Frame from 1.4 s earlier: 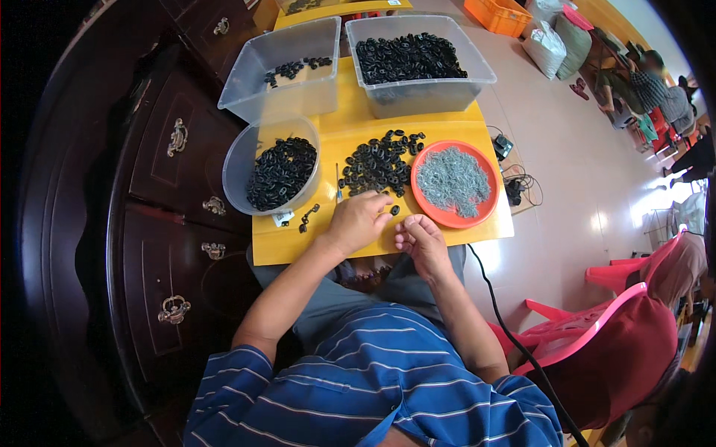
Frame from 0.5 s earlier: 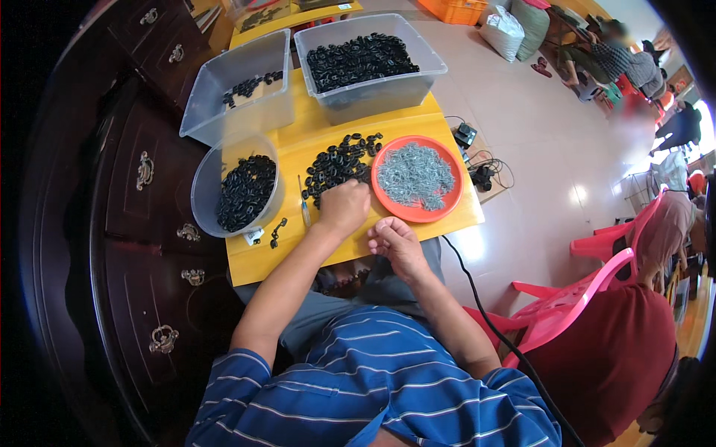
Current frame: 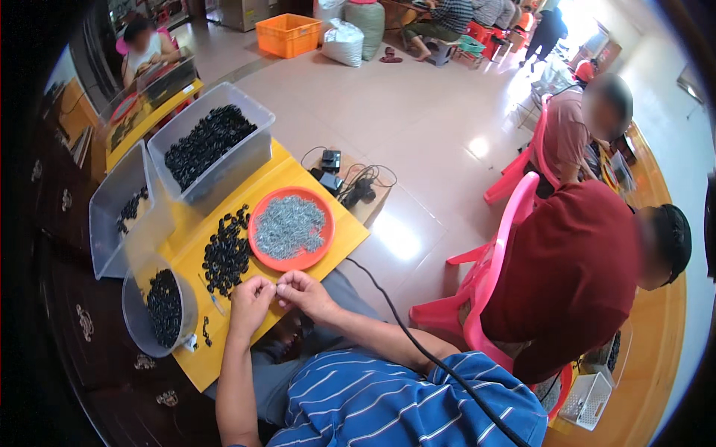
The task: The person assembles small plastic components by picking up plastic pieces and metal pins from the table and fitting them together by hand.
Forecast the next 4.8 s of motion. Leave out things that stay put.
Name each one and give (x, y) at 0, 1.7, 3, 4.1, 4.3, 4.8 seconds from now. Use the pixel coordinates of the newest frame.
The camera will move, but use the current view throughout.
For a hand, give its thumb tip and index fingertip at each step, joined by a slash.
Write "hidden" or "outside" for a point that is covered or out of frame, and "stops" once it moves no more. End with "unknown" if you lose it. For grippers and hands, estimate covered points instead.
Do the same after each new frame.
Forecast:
left hand: (272, 286)/(272, 291) (300, 249)/(296, 248) (293, 252)/(298, 249) (270, 287)/(271, 276) (266, 292)/(267, 280) (258, 292)/(256, 283)
right hand: (280, 286)/(280, 285) (281, 298)/(283, 299) (283, 291)/(285, 294) (279, 281)/(277, 283) (272, 288)/(272, 291) (267, 293)/(269, 295)

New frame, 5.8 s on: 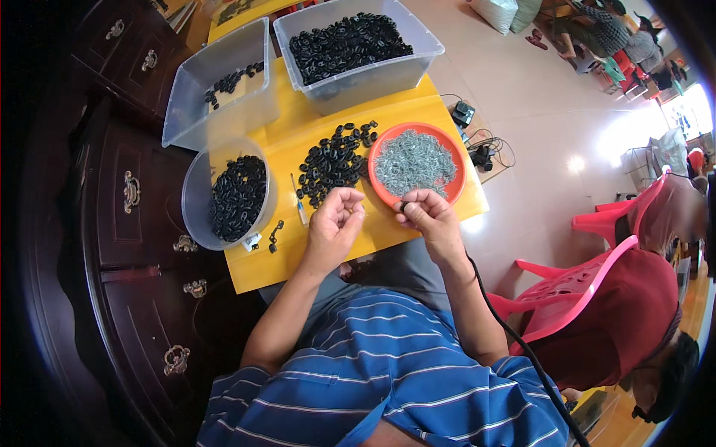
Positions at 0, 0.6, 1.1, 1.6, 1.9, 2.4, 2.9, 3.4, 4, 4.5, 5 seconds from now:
black oval plastic piece: (403, 207) (377, 220) (374, 222) (372, 222) (374, 221) (393, 215) (393, 217) (388, 220) (370, 226) stops
black oval plastic piece: hidden hidden hidden hidden hidden (361, 209) hidden hidden (355, 225) (348, 222) (359, 224)
small metal pin: (360, 209) (371, 220) (370, 221) (369, 220) (372, 218) (389, 213) (390, 214) (380, 219) (368, 226) stops
left hand: (363, 213)/(361, 200) (367, 218)/(366, 202) (365, 219)/(364, 204) (364, 219)/(364, 205) (366, 220)/(367, 207) (353, 215)/(352, 198) (367, 211)/(364, 201) (355, 215)/(357, 206) (352, 229)/(359, 214) (340, 223)/(352, 211) (355, 228)/(363, 214)
right hand: (409, 204)/(406, 199) (384, 217)/(380, 214) (380, 219)/(377, 215) (378, 218)/(376, 215) (378, 221)/(377, 217) (399, 214)/(398, 209) (399, 215)/(397, 210) (393, 219)/(392, 213) (377, 223)/(375, 219) stops

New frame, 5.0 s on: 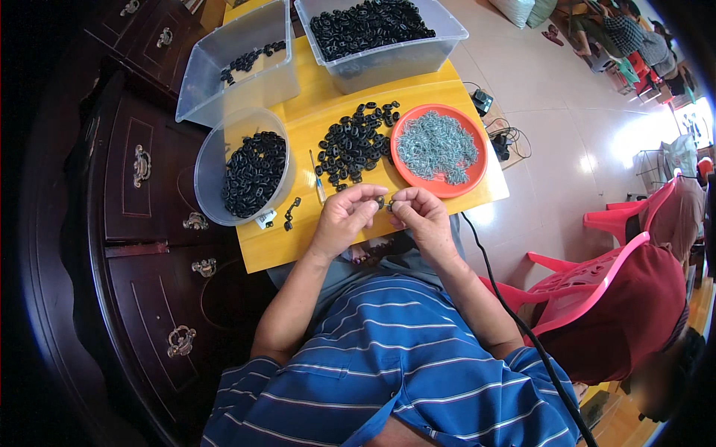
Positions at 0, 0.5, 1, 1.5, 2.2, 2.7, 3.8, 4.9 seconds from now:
left hand: (376, 207)/(384, 193) (382, 207)/(391, 195) (381, 207)/(392, 192) (389, 212)/(391, 189) (385, 207)/(386, 193) (382, 207)/(384, 188) (304, 134)/(306, 125) (359, 184)/(355, 178)
right hand: (398, 204)/(396, 201) (398, 204)/(396, 202) (392, 205)/(388, 208) (397, 198)/(394, 201) (395, 198)/(393, 200) (395, 195)/(392, 196) (379, 208)/(375, 210) (384, 205)/(380, 204)

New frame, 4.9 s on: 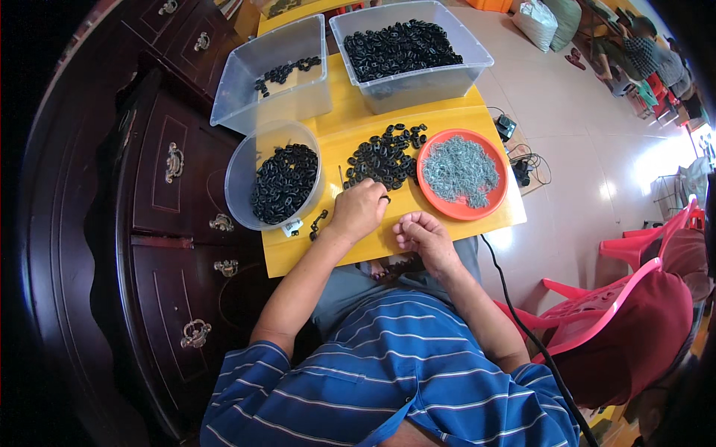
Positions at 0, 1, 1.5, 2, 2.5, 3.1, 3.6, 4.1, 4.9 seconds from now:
black oval plastic piece: (385, 199) hidden hidden (453, 230) (453, 229) hidden hidden (379, 251) (388, 247)
left hand: (384, 201)/(380, 196) (392, 207)/(393, 204) (437, 219)/(436, 218) (458, 200)/(457, 198) (458, 196)/(457, 192) (417, 246)/(411, 239) (397, 261)/(394, 256) (369, 251)/(370, 246) (374, 246)/(374, 245)
right hand: (407, 223)/(403, 222) (413, 222)/(410, 222) (444, 223)/(440, 223) (459, 228)/(456, 223) (459, 228)/(455, 223) (424, 240)/(417, 240) (403, 261)/(400, 264) (381, 243)/(378, 247) (392, 242)/(387, 241)

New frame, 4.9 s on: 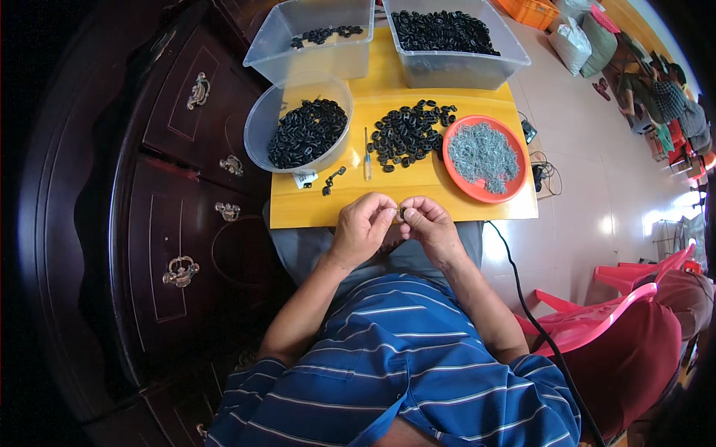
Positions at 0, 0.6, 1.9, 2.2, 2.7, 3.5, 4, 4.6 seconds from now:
black oval plastic piece: (403, 213) (412, 214) (415, 203) (430, 193) (428, 191) (425, 194) (422, 194) (430, 189)
black oval plastic piece: (405, 163) (405, 163) (405, 163) (405, 163) (410, 162) (409, 186) (411, 191) (422, 203)
small metal pin: (398, 211) (408, 212) (413, 202) (427, 193) (423, 188) (421, 191) (418, 191) (428, 186)
left hand: (391, 209)/(390, 208) (401, 213)/(400, 211) (407, 201)/(407, 197) (398, 175)/(400, 162) (406, 166)/(401, 160) (409, 196)/(411, 181) (409, 200)/(415, 185) (421, 205)/(419, 199)
right hand: (408, 209)/(403, 208) (418, 214)/(414, 208) (419, 203)/(417, 202) (436, 192)/(434, 189) (431, 192)/(429, 192) (430, 192)/(427, 187) (427, 193)/(424, 190) (434, 188)/(432, 184)

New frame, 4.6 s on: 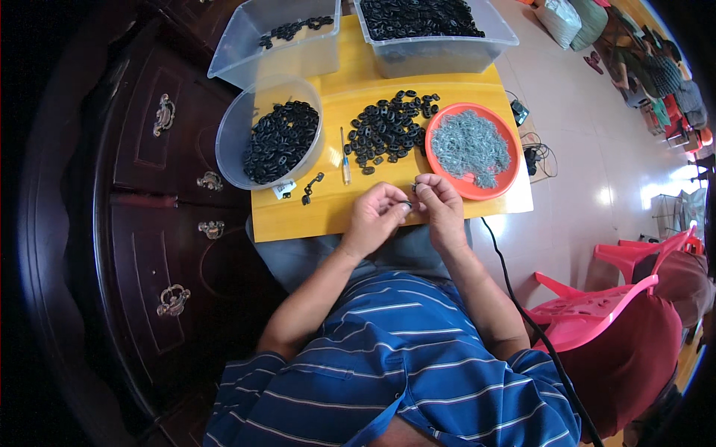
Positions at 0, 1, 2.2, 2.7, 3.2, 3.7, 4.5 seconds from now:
black oval plastic piece: (415, 188) (405, 191) (391, 203) (389, 206) (392, 199) stops
black oval plastic piece: (407, 205) (382, 202) (385, 204) (386, 206) (391, 199) stops
left hand: (406, 207)/(404, 200) (384, 209)/(385, 193) (385, 212)/(389, 194) (384, 214)/(395, 195) (396, 207)/(396, 185) (394, 207)/(395, 190) (396, 204)/(398, 191)
right hand: (419, 187)/(417, 182) (410, 189)/(408, 182) (397, 202)/(394, 199) (396, 205)/(392, 203) (400, 194)/(394, 200) stops

